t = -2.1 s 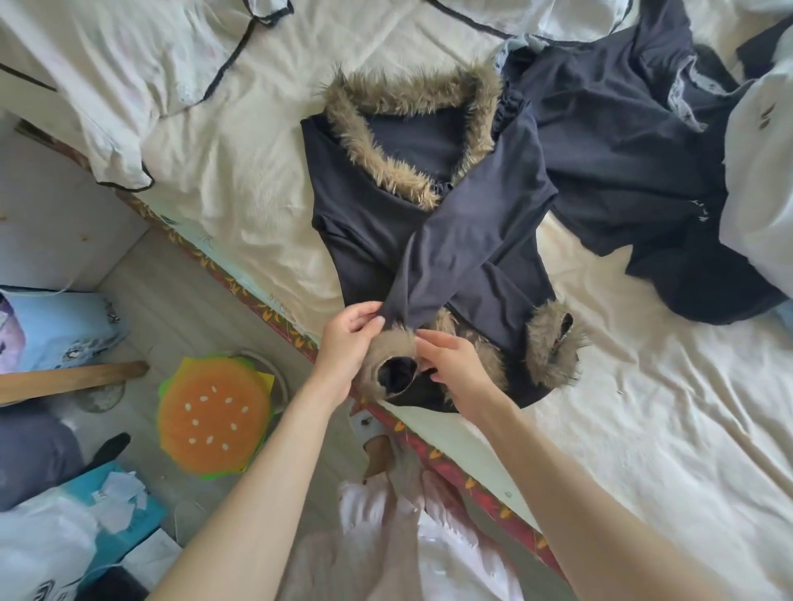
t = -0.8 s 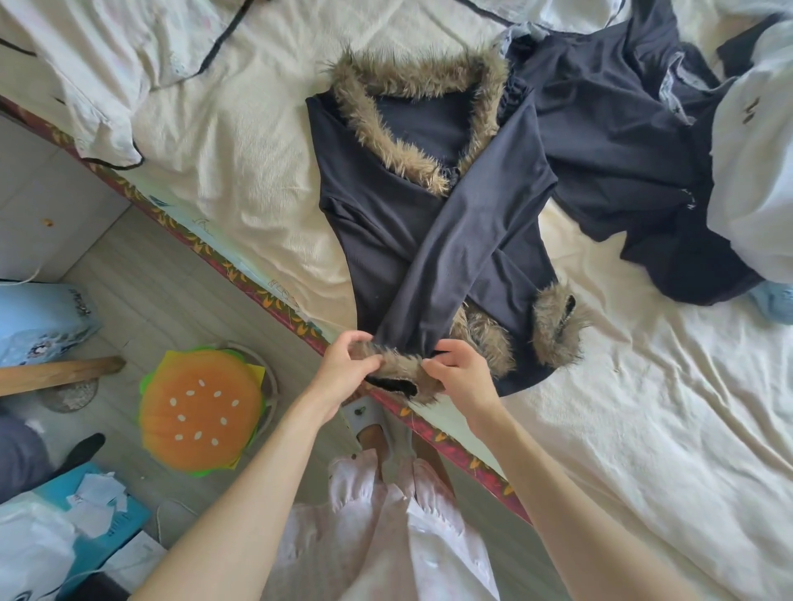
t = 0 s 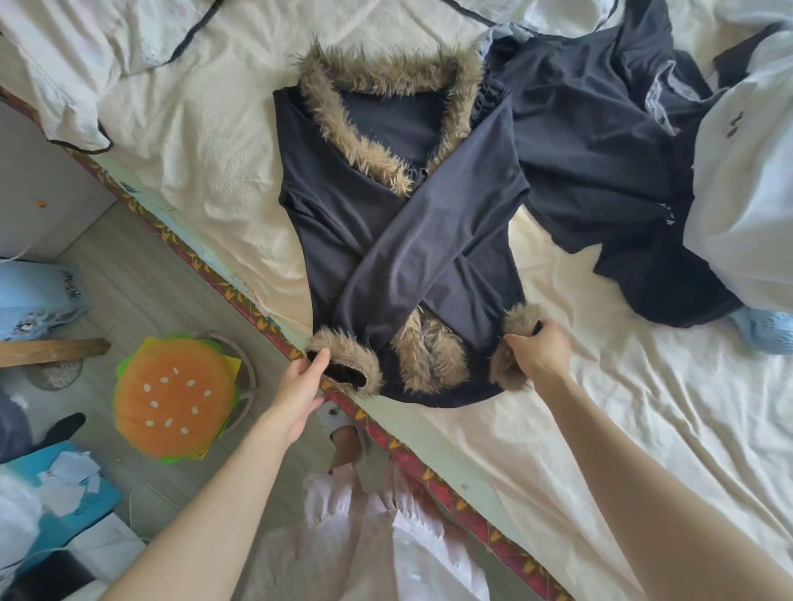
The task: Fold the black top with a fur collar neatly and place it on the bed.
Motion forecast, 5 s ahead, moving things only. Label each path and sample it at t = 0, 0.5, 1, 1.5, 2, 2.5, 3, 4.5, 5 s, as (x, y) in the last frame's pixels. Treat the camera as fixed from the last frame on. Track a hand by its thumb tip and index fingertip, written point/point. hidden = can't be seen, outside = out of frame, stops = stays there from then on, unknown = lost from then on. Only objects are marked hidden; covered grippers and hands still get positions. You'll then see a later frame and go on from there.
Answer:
black top with fur collar: (406, 235) (410, 239) (414, 263) (425, 397) (432, 347) (423, 265) (422, 265) (420, 258) (421, 256)
left hand: (329, 347)/(315, 349) (336, 354)/(330, 355) (312, 372)/(310, 370) (299, 493)/(300, 482) (294, 314)/(285, 325) (298, 174)/(302, 196) (380, 254)/(397, 219) (336, 259)/(297, 229) (321, 255)/(305, 216)
right hand: (508, 335)/(526, 332) (511, 341)/(528, 350) (534, 369)/(536, 369) (555, 506)/(561, 522) (574, 344)/(570, 348) (531, 200)/(522, 201) (481, 248)/(485, 257) (521, 263)/(543, 240) (523, 262)/(533, 244)

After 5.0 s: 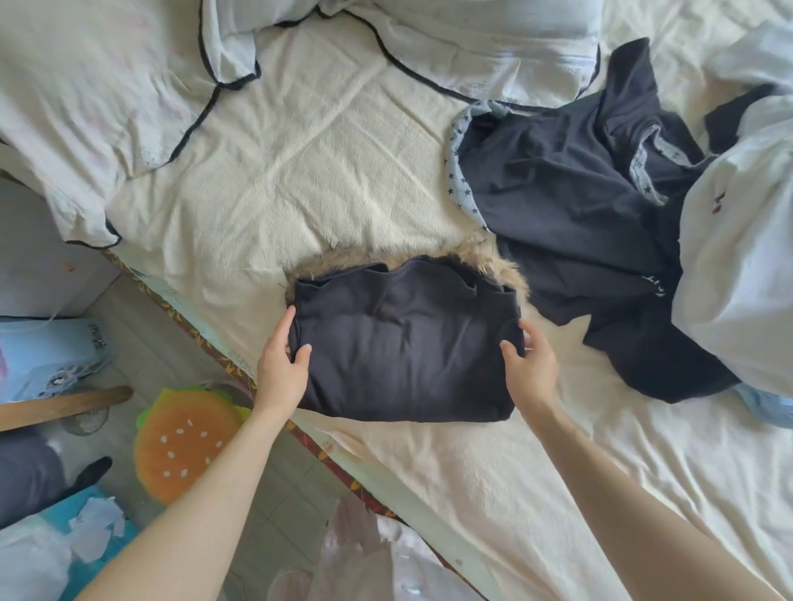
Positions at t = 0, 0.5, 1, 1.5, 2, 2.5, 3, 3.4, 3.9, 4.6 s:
black top with fur collar: (404, 338) (428, 403) outside outside outside outside outside outside outside outside
left hand: (306, 343)/(291, 304) (296, 391)/(297, 346) outside outside outside outside outside outside outside outside
right hand: (506, 341)/(517, 319) (570, 410)/(570, 382) outside outside outside outside outside outside outside outside

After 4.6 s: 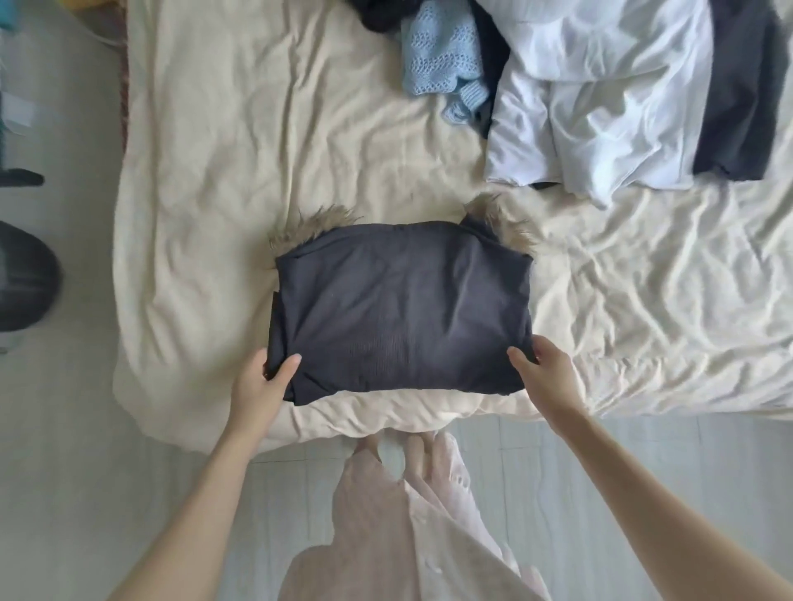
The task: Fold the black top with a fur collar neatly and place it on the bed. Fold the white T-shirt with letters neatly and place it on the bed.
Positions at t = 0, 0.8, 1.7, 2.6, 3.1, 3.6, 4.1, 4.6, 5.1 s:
black top with fur collar: (403, 307) (431, 297) stops
white T-shirt with letters: (527, 12) (527, 12) (527, 12) (527, 12) (527, 12) (527, 12) outside outside outside
left hand: (295, 356)/(291, 367) (84, 372)/(28, 298) outside outside outside outside outside outside unknown
right hand: (514, 351)/(516, 361) (275, 373)/(293, 250) outside outside outside outside outside outside unknown

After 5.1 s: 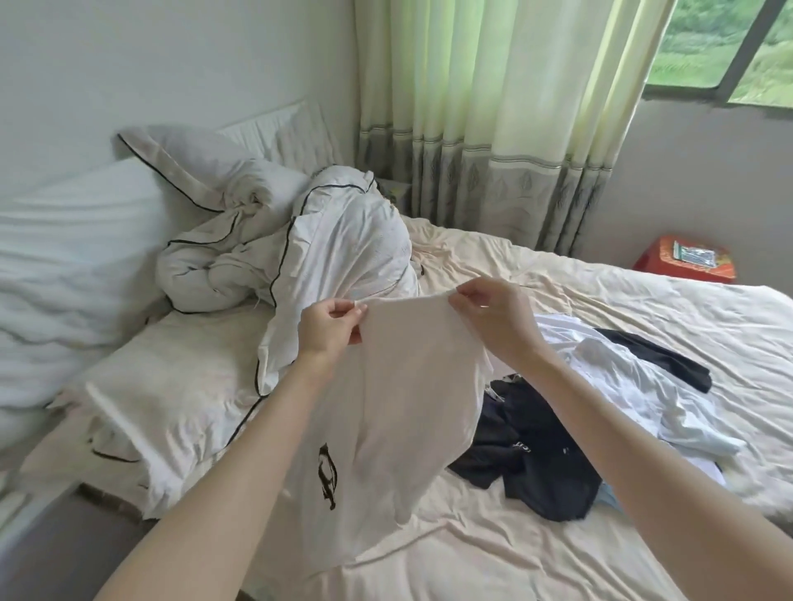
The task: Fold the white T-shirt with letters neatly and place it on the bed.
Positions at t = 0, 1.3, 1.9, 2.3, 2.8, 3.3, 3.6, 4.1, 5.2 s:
white T-shirt with letters: (387, 415) (380, 445) (394, 423) (423, 405) (412, 440) (403, 432) (416, 407) (413, 405) (417, 412)
left hand: (363, 306)/(357, 306) (363, 360)/(360, 361) (340, 256)/(339, 259) (310, 319)/(301, 341) (429, 337)/(425, 322) (431, 280)/(418, 293) (428, 251)/(416, 268) (395, 263)/(360, 260) (357, 264)/(321, 272)
right hand: (453, 294)/(450, 296) (434, 321)/(427, 319) (435, 383)/(440, 386) (486, 306)/(485, 311) (430, 304)/(420, 295) (399, 354)/(423, 346) (415, 307)/(415, 311) (430, 283)/(421, 291) (501, 284)/(520, 297)

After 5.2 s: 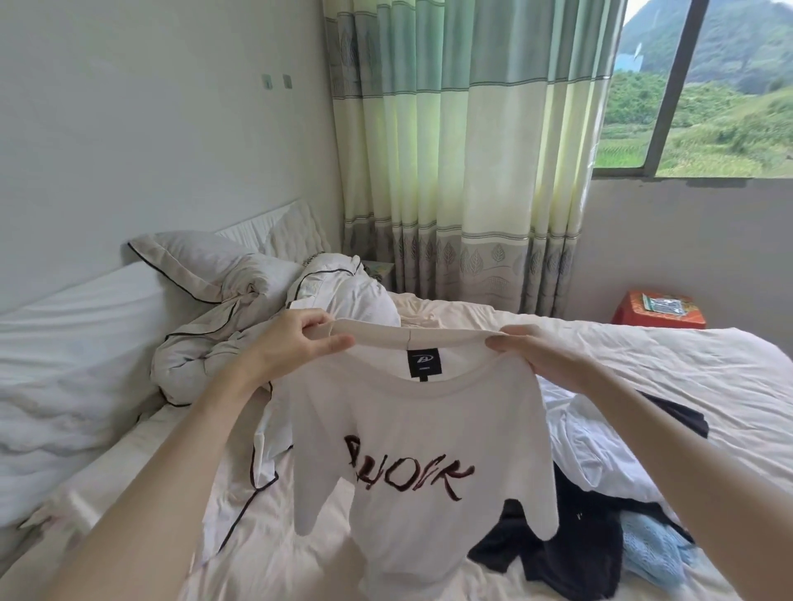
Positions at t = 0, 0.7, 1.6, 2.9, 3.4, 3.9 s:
white T-shirt with letters: (421, 477) (422, 428) outside (383, 580) (376, 560) (379, 580)
left hand: (356, 336)/(325, 346) (314, 258)/(285, 287) (269, 504)/(257, 530) (296, 459)/(288, 465) (308, 447)/(301, 452) (310, 472)/(303, 474)
right hand: (483, 344)/(501, 353) (508, 239)/(536, 270) (618, 423)/(642, 465) (426, 427)/(434, 437) (409, 424)/(414, 431) (406, 447)/(410, 442)

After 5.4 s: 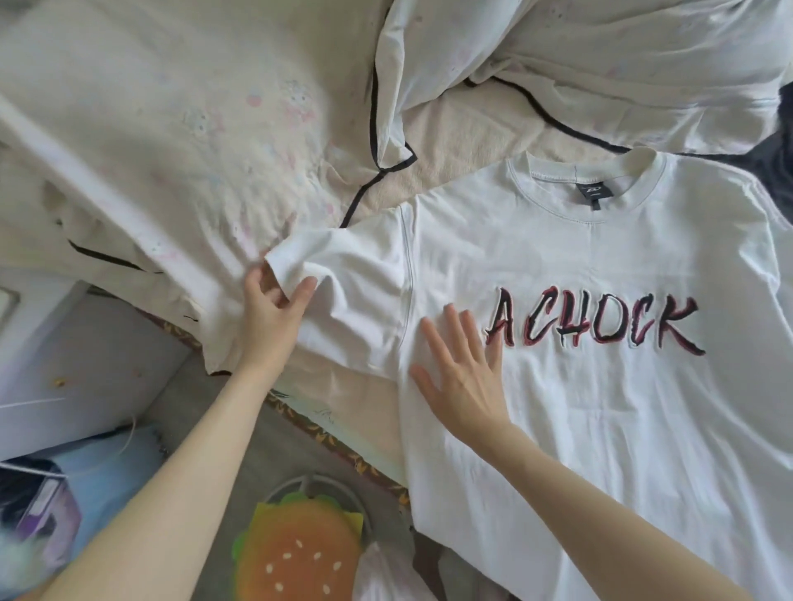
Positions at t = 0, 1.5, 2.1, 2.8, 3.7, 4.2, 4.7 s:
white T-shirt with letters: (595, 372) (597, 412) (606, 448) (645, 524) (647, 465) (614, 415) (669, 415)
left hand: (313, 277)/(269, 260) (443, 596)/outside outside outside (680, 536)/(652, 477) (674, 486)/(653, 413) (676, 485)/(654, 411)
right hand: (416, 363)/(427, 317) outside/(756, 589) outside outside outside outside outside

